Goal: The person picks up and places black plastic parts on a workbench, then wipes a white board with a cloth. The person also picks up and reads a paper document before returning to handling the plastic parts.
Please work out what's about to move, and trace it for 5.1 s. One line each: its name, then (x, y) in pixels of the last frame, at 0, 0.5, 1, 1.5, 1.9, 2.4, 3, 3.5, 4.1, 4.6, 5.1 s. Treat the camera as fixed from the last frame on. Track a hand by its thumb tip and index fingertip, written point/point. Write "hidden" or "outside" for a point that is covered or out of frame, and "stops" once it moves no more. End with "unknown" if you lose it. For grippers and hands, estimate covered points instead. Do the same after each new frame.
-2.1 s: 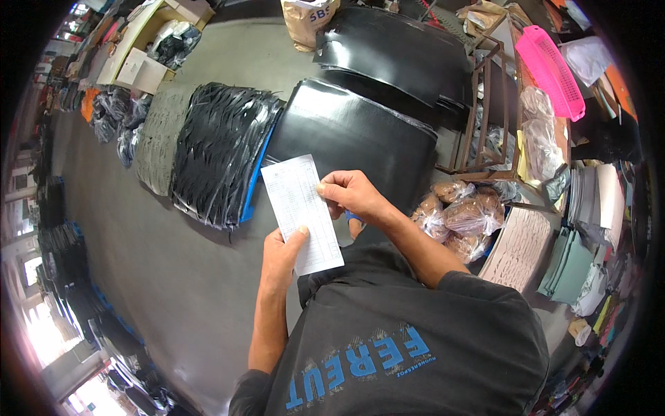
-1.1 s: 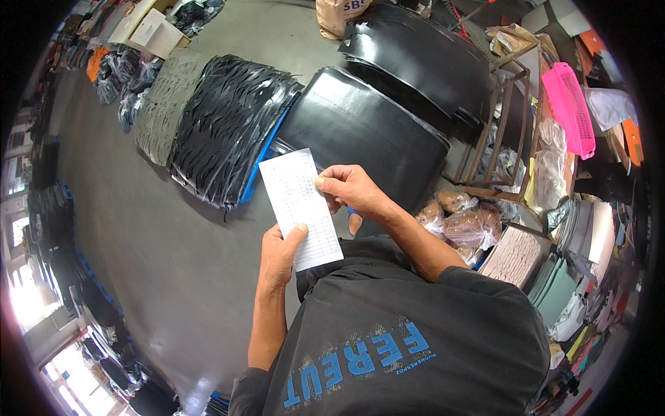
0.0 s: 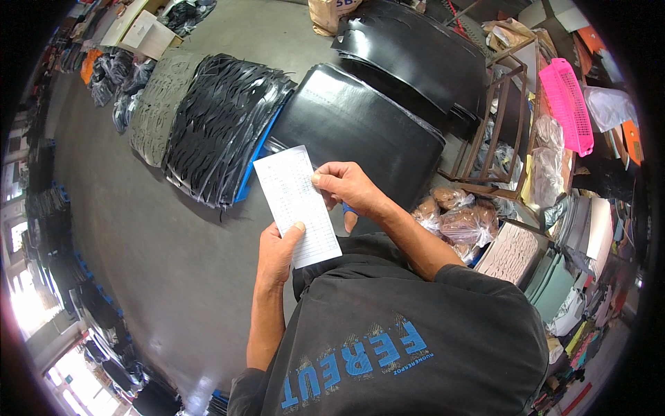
white paper slip with printed table: (297, 207) (299, 203) (300, 200) (290, 201) (263, 190) (192, 125) (190, 70) outside outside outside outside
left hand: (300, 224)/(304, 216) (303, 219)/(306, 211) (302, 217)/(306, 209) (293, 218)/(298, 210) (263, 203)/(269, 198) (194, 141)/(204, 140) (179, 80)/(187, 82) outside outside outside outside
right hand: (313, 177)/(312, 185) (317, 173)/(314, 180) (317, 170)/(313, 178) (312, 166)/(310, 175) (282, 168)/(284, 178) (193, 118)/(198, 126) (195, 60)/(196, 68) outside outside outside outside

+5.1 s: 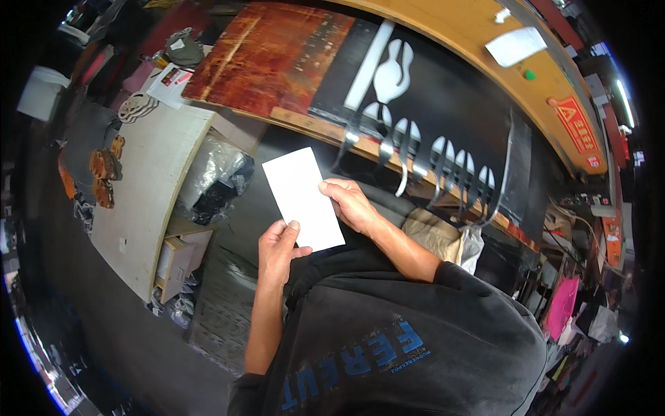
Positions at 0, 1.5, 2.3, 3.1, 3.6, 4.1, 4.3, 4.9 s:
white paper slip with printed table: (303, 201) (192, 110) (196, 121) (253, 104) (252, 104) (250, 103) (250, 103) (243, 102)
left hand: (294, 221)/(302, 222) (182, 121)/(190, 126) (187, 133)/(193, 139) (182, 141)/(189, 146) (190, 144)/(199, 150) (194, 148)/(200, 154) (193, 150)/(200, 157) (190, 160)/(197, 167)
right hand: (321, 185)/(311, 191) (214, 88)/(207, 100) (201, 109)/(202, 117) (260, 91)/(260, 99) (259, 91)/(260, 100) (257, 91)/(259, 100) (256, 91)/(259, 100) (251, 89)/(253, 99)

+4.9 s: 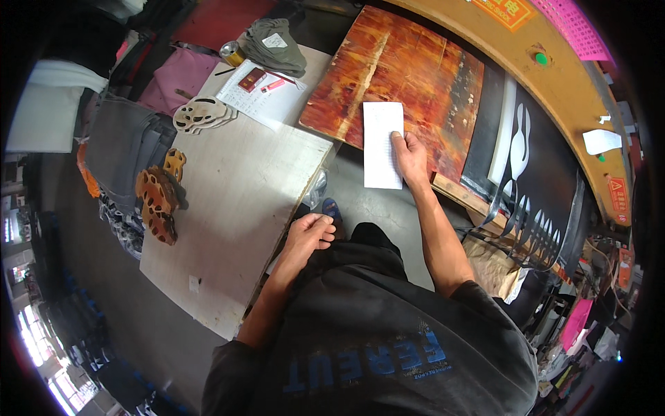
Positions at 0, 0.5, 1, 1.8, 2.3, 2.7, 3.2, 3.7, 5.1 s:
white paper slip with printed table: (382, 145) (399, 150) (425, 159) (426, 156) (427, 157) (429, 155) (430, 154) (429, 155) (438, 173)
left hand: (329, 217)/(332, 222) (347, 252)/(350, 256) (358, 275)/(360, 277) (359, 272)/(359, 273) (354, 223)/(356, 228) (363, 200)/(361, 207) (412, 170)/(408, 174) (406, 170)/(404, 177) (192, 94)/(188, 113)
right hand: (396, 133)/(392, 142) (413, 138)/(407, 143) (441, 149)/(437, 149) (439, 148)/(434, 150) (444, 154)/(436, 152) (446, 158)/(439, 156) (447, 156)/(440, 157) (449, 157)/(440, 158) (455, 167)/(452, 172)

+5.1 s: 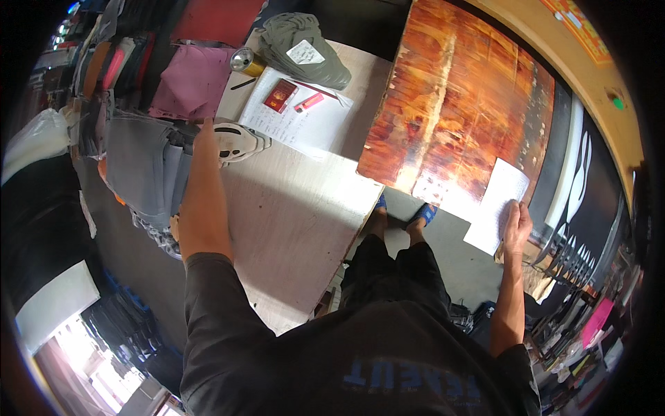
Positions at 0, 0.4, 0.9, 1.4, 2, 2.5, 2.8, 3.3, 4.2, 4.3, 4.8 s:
white paper slip with printed table: (497, 206) (498, 208) (499, 206) (494, 202) (490, 201) stops
left hand: (209, 118)/(209, 135) (204, 122)/(209, 137) (213, 140)/(205, 151) (244, 147)/(235, 141) (254, 157)/(234, 140) (275, 167)/(260, 153) (316, 193)/(298, 173) stops
right hand: (515, 203)/(510, 205) (518, 204)/(512, 208) (518, 202)/(512, 206) (513, 199)/(509, 203) (510, 198)/(506, 200) (506, 198)/(502, 196) stops

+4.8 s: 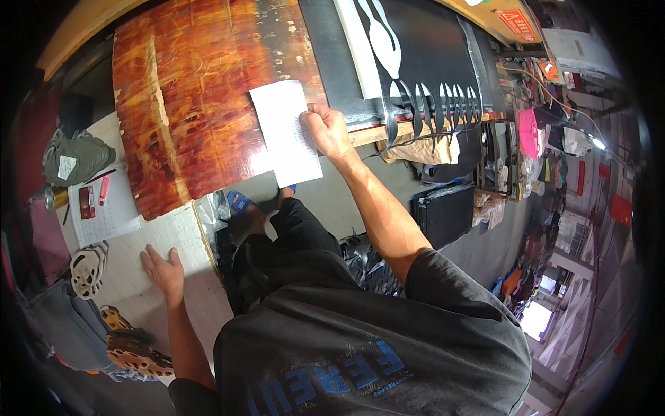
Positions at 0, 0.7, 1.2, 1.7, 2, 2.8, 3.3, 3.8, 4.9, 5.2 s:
white paper slip with printed table: (287, 133) (286, 133) (287, 134) (286, 133) hidden hidden (287, 134) (284, 135) (457, 80) (489, 43)

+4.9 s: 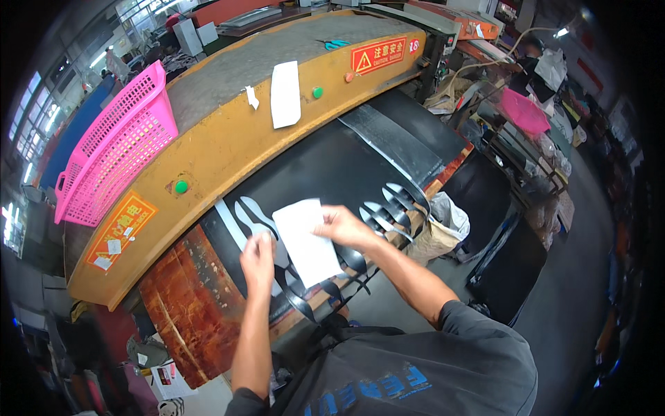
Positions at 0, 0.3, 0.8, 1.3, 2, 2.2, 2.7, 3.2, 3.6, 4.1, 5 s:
white paper slip with printed table: (308, 242) (313, 169) (266, 115) (259, 107) (256, 107) (256, 107) (256, 107) (256, 107) (256, 107) hidden hidden
black plastic sheet with cut-outs: (317, 187) (317, 187) (317, 187) (317, 187) (317, 187) (317, 187) (317, 191) (355, 239) (375, 234) (512, 229) (521, 340)
left hand: (267, 234)/(271, 237) (262, 113)/(266, 119) (258, 120)/(265, 124) (270, 213)/(276, 217) (359, 299)/(361, 303) (358, 306)/(363, 317) (347, 333)/(352, 335) (348, 302)/(348, 299) (378, 284)/(366, 275) (534, 302)/(517, 260) (533, 308)/(533, 309)
right hand: (311, 230)/(304, 223) (310, 156)/(308, 153) (258, 104)/(268, 102) (278, 109)/(291, 99) (395, 256)/(392, 257) (401, 263)/(398, 266) (405, 191)/(409, 179) (437, 258)/(424, 266) (444, 246)/(437, 251) (546, 242)/(543, 237) (532, 364)/(529, 366)

